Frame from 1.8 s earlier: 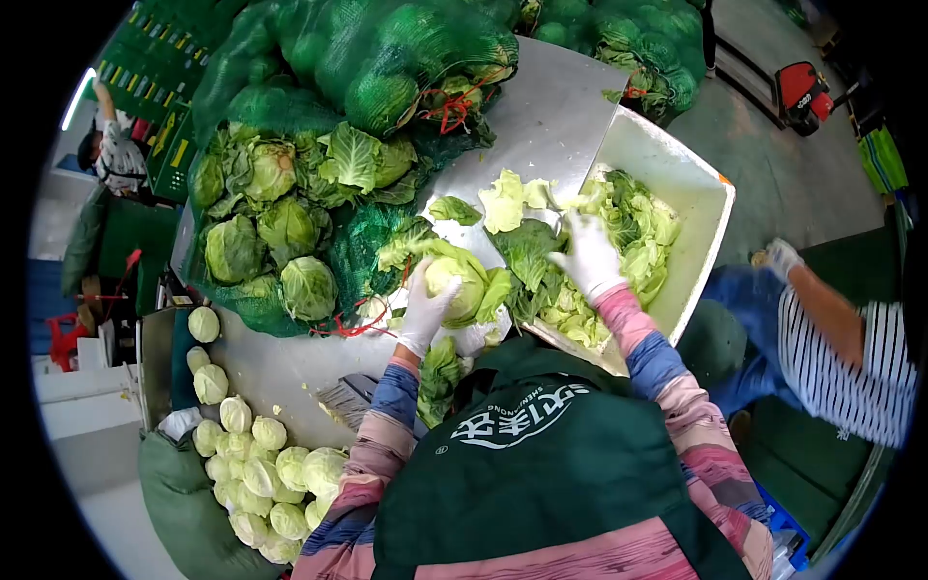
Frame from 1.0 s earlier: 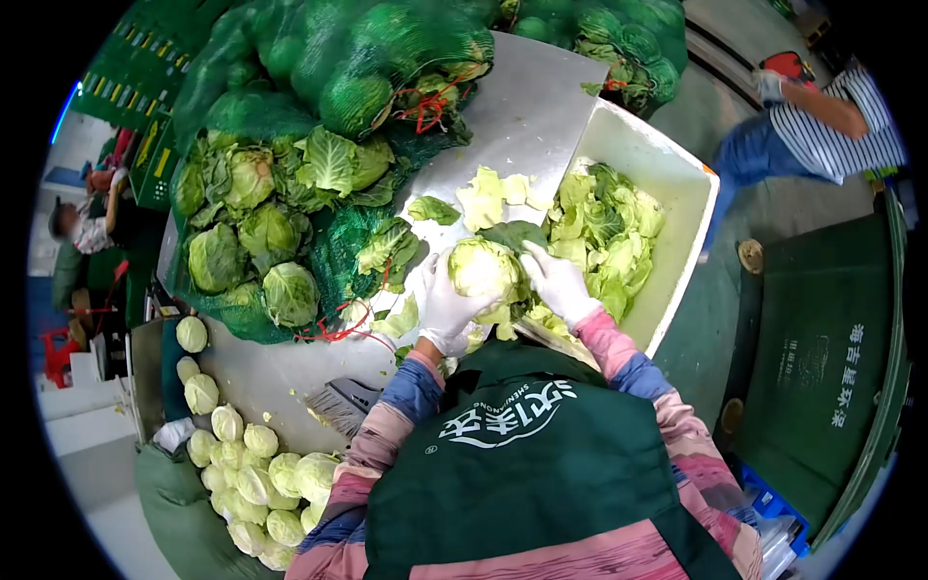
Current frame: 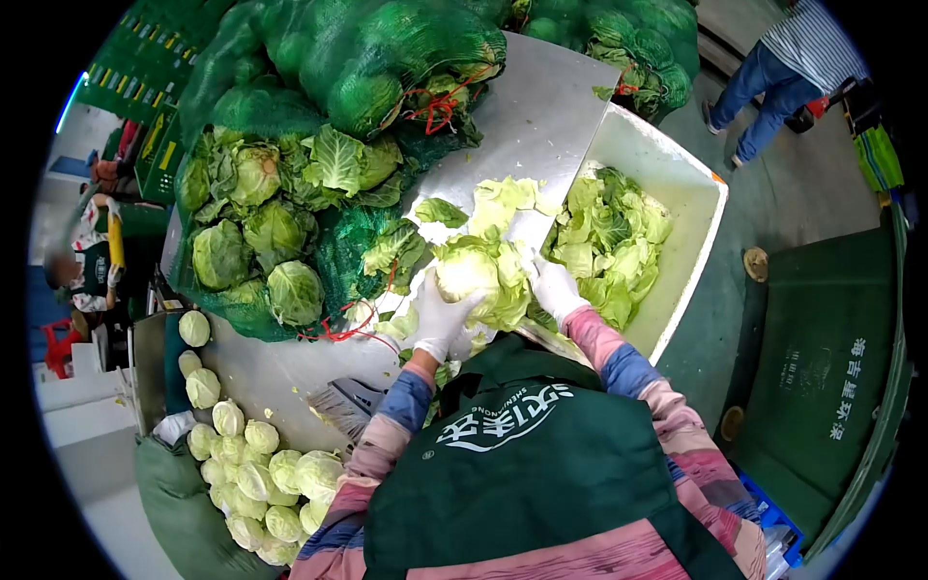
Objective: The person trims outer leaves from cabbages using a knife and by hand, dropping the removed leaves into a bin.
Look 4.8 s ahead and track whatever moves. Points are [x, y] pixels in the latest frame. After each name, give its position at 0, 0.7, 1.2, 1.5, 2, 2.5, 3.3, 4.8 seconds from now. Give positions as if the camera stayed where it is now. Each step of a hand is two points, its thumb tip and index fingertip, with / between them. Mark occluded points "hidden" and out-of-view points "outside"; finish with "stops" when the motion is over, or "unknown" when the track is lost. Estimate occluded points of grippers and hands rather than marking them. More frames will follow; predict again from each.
knife: [528, 261] [511, 258] [499, 256] [492, 254] [484, 223] [545, 199] [494, 214] [488, 199]
pale green cabbage: [468, 273] [486, 282] [464, 278] [445, 260] [453, 258] [426, 251] [422, 266] [434, 256]
left hand: [481, 296]/[435, 265] [492, 311]/[458, 261] [464, 305]/[430, 262] [431, 271]/[410, 241] [433, 256]/[454, 243] [385, 252]/[428, 230] [369, 274]/[418, 239] [375, 251]/[434, 230]
right hand: [522, 263]/[529, 248] [502, 237]/[507, 229] [480, 286]/[496, 252] [479, 278]/[491, 259] [487, 272]/[505, 230] [543, 245]/[561, 206] [477, 278]/[486, 240] [474, 258]/[488, 237]

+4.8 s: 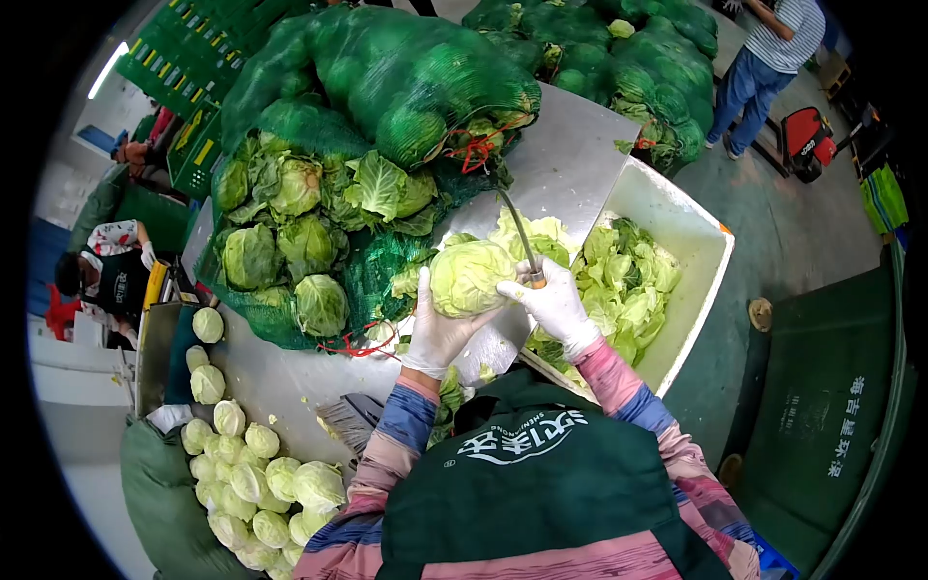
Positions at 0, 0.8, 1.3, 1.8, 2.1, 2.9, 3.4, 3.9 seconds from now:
knife: [521, 235] [503, 274] [508, 311] [549, 291] [499, 332] [518, 301] [537, 286] [519, 277]
pale green cabbage: [471, 278] [470, 296] [413, 311] [271, 414] [224, 380] stops
small green cabbage: [319, 304] [319, 304] [319, 304] [319, 304] [316, 295] [492, 290] [510, 284] [484, 310]
left hand: [415, 270]/[468, 259] [423, 290]/[468, 275] [371, 315]/[403, 296] [260, 380]/[268, 378] [326, 288]/[286, 297] [510, 316]/[459, 269] [529, 301]/[482, 257] [493, 342]/[452, 290]
right hand: [504, 285]/[517, 269] [500, 315]/[511, 290] [519, 322]/[520, 301] [550, 334]/[550, 333] [512, 363]/[511, 358] [516, 313]/[523, 301] [545, 304]/[551, 296] [527, 306]/[537, 297]

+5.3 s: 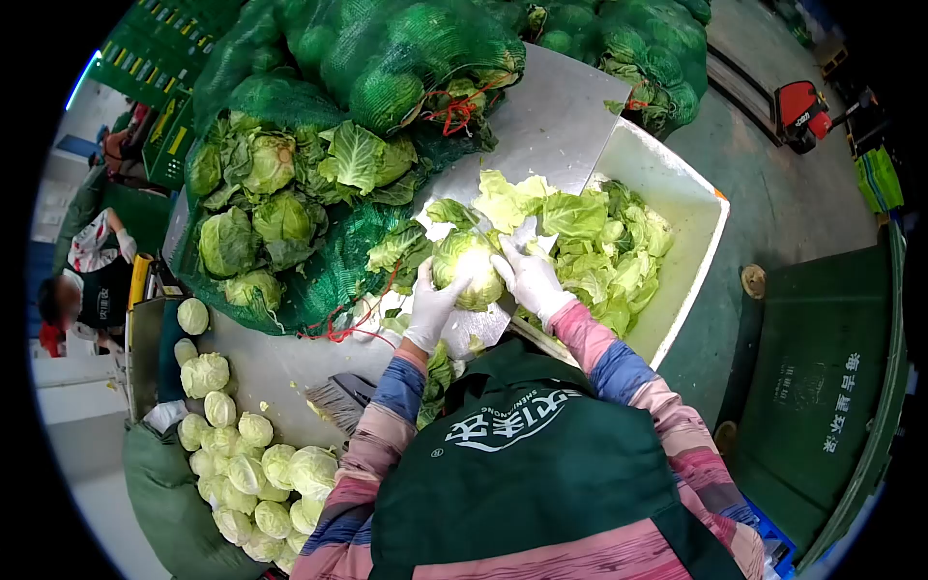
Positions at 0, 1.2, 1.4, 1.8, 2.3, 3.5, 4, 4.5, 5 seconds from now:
knife: [496, 246] [469, 234] [464, 232] [469, 223] [475, 213] [509, 192] [501, 200] [493, 209] [484, 219]
small green cabbage: [468, 270] [464, 254] [470, 248] [485, 264] [464, 267] [458, 266] [472, 239] [482, 255] [488, 250]
left hand: [466, 277]/[436, 257] [473, 261]/[429, 233] [489, 261]/[447, 227] [492, 290]/[454, 240] [474, 290]/[433, 250] [450, 288]/[421, 249] [500, 252]/[449, 217] [498, 284]/[453, 238] [513, 258]/[466, 218]
right hand: [493, 262]/[499, 234] [500, 241]/[503, 204] [484, 249]/[483, 211] [527, 202]/[528, 199] [478, 236]/[496, 234] [505, 231]/[522, 204] [495, 234]/[511, 209] [554, 211]/[555, 213] [505, 235]/[508, 203]

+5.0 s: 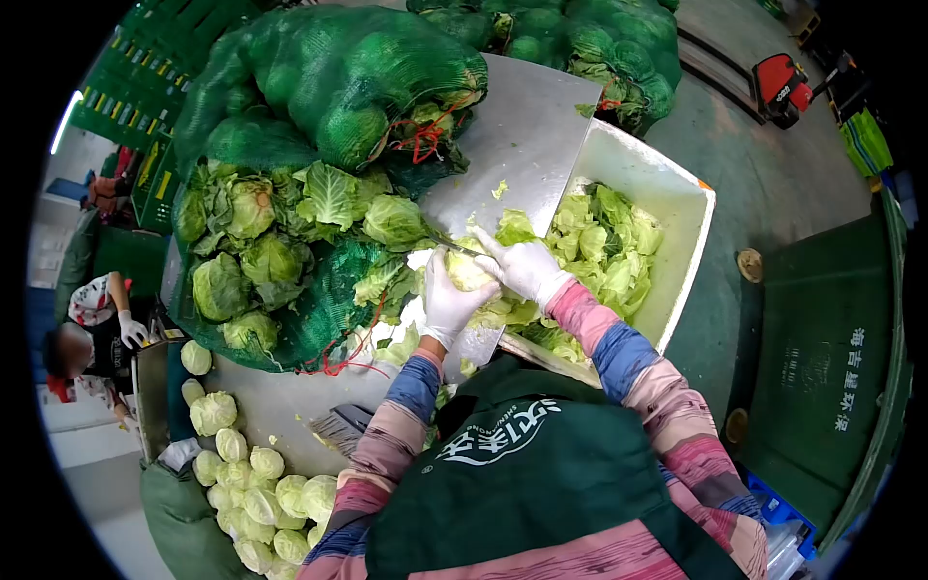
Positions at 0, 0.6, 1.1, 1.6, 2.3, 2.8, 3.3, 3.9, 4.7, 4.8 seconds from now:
knife: [458, 246] [521, 214] [478, 247] [458, 253] [585, 215] [471, 281] [477, 260] [494, 261] [481, 272] [510, 269]
small green cabbage: [467, 275] [458, 288] [439, 283] [434, 290] [461, 303] [483, 288] [485, 302] [490, 306] [480, 312] [484, 314]
left hand: [491, 283]/[441, 247] [469, 315]/[425, 275] [432, 299]/[415, 280] [417, 288]/[419, 282] [489, 324]/[435, 276] [508, 315]/[468, 265] [503, 334]/[458, 276] [500, 338]/[465, 275] [497, 339]/[458, 287] [492, 337]/[455, 286]
right hand: [480, 262]/[481, 227] [521, 238]/[543, 210] [480, 281]/[486, 269] [452, 280]/[466, 266] [585, 241]/[598, 232] [498, 300]/[498, 260] [482, 306]/[500, 266] [500, 308]/[513, 290] [482, 298]/[491, 269] [500, 278]/[505, 279]

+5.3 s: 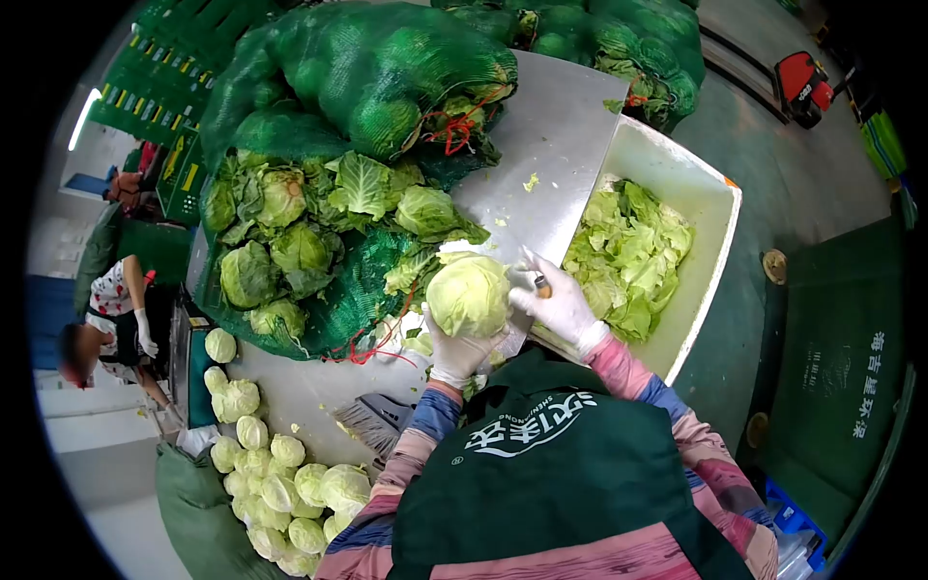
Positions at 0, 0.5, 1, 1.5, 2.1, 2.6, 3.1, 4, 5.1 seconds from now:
knife: [536, 273] [547, 245] [524, 249] [515, 252] [559, 236] [535, 284] [529, 297] [592, 286] [479, 276]
small green cabbage: [470, 296] [465, 301] [513, 275] [518, 267] [466, 289] [330, 373] [264, 414] stops
large leafy green cabbage: [389, 186] [389, 186] [389, 186] [389, 186] [389, 186] [389, 186] [389, 186] [409, 208] [437, 317]
left hand: [424, 305]/[478, 285] [410, 313]/[460, 287] [528, 301]/[479, 249] [538, 289]/[499, 247] [426, 298]/[462, 283] [299, 391]/[316, 364] [368, 223]/[355, 226] [405, 212]/[388, 202] [430, 309]/[400, 294]
right hand: [512, 296]/[525, 244] [542, 268]/[548, 252] [535, 274]/[540, 255] [535, 276]/[542, 244] [566, 260]/[578, 241] [550, 302]/[553, 292] [545, 316]/[551, 303] [587, 299]/[592, 290] [472, 310]/[478, 261]

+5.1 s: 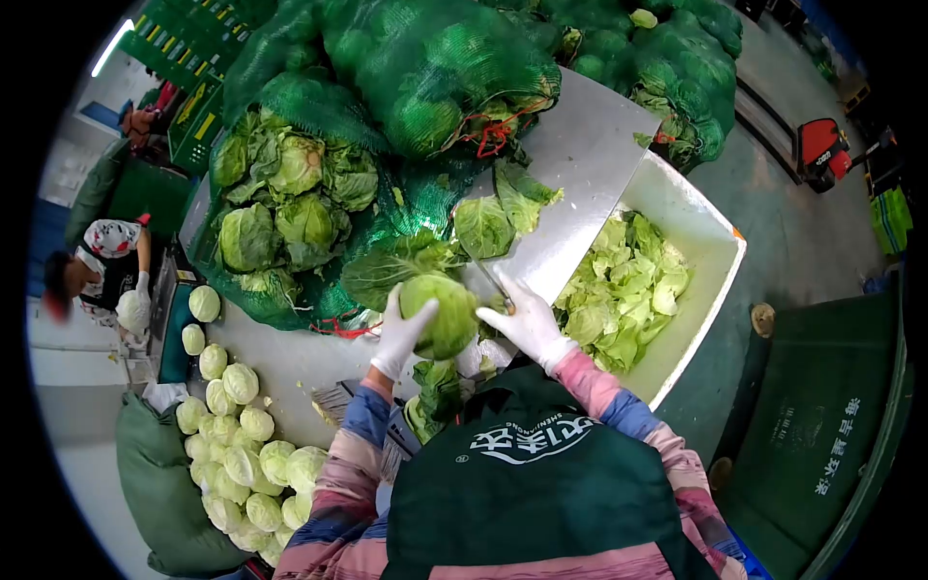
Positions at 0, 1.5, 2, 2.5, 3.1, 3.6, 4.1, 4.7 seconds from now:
knife: [492, 283] [510, 313] [524, 328] [533, 285] hidden hidden [516, 256] hidden
large leafy green cabbage: [436, 315] [485, 331] [489, 332] [499, 307] [496, 289] [499, 295] [498, 282] [510, 295]
left hand: [435, 306]/[403, 286] [486, 366]/[455, 299] [495, 368]/[461, 300] [508, 340]/[467, 270] [498, 286]/[471, 282] [488, 308]/[458, 288] [497, 270]/[469, 252] [509, 299]/[479, 262]
right hand: [479, 315]/[492, 268] [530, 343]/[540, 338] [529, 341]/[541, 336] [543, 310]/[535, 296] [548, 288]/[556, 269] [569, 268]/[570, 260] [529, 282]/[548, 256] [559, 248]/[560, 244]

